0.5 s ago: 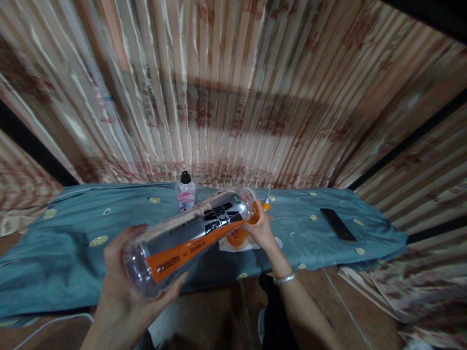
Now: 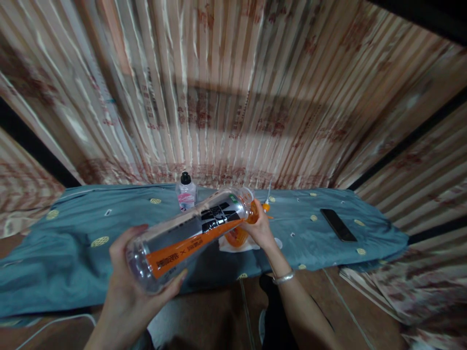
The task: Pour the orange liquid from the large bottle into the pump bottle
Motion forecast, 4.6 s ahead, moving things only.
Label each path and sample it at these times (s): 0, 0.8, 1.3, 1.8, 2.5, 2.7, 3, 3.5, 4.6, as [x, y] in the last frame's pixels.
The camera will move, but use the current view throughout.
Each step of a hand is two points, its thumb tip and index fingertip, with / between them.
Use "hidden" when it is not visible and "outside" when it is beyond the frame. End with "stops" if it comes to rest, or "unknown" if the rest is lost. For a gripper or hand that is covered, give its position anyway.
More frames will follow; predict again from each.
large clear bottle with orange label: [190, 238] [195, 233] [199, 234] [203, 236] [184, 228] [179, 228] [173, 228] [158, 239] [158, 234]
left hand: [184, 265]/[145, 227] [182, 260]/[152, 232] [187, 263]/[163, 236] [193, 261]/[181, 243] [178, 242]/[173, 236] unknown
right hand: [233, 220]/[244, 196] [232, 221]/[244, 197] [232, 221]/[244, 197] [234, 220]/[245, 197] [235, 220]/[246, 199] [235, 221]/[245, 199] [233, 221]/[244, 197] [234, 221]/[244, 199] [246, 232]/[242, 195]

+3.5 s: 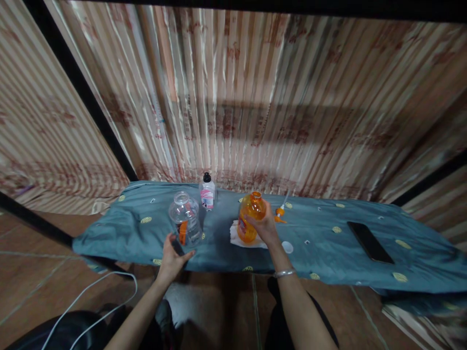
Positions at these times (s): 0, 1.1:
left hand: [184, 237]/[178, 231] [245, 215]/[241, 206]
right hand: [243, 215]/[256, 198] [253, 225]/[254, 194]

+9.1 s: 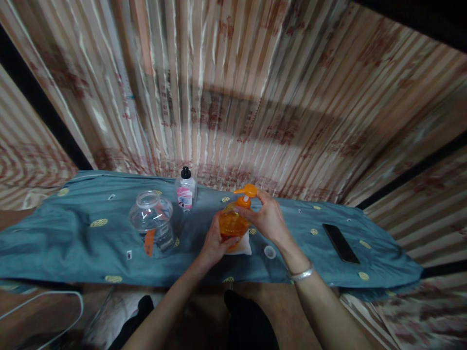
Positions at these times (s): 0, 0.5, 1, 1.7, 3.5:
orange pump head with tube: [247, 193] [245, 195] [236, 196] [227, 198] [239, 201]
white tissue: [241, 247] [241, 247] [241, 247] [210, 211] [233, 231]
right hand: [234, 206]/[241, 194] [235, 205]/[237, 198] [239, 234]/[241, 222] [226, 197]/[226, 203] [219, 225]/[237, 205]

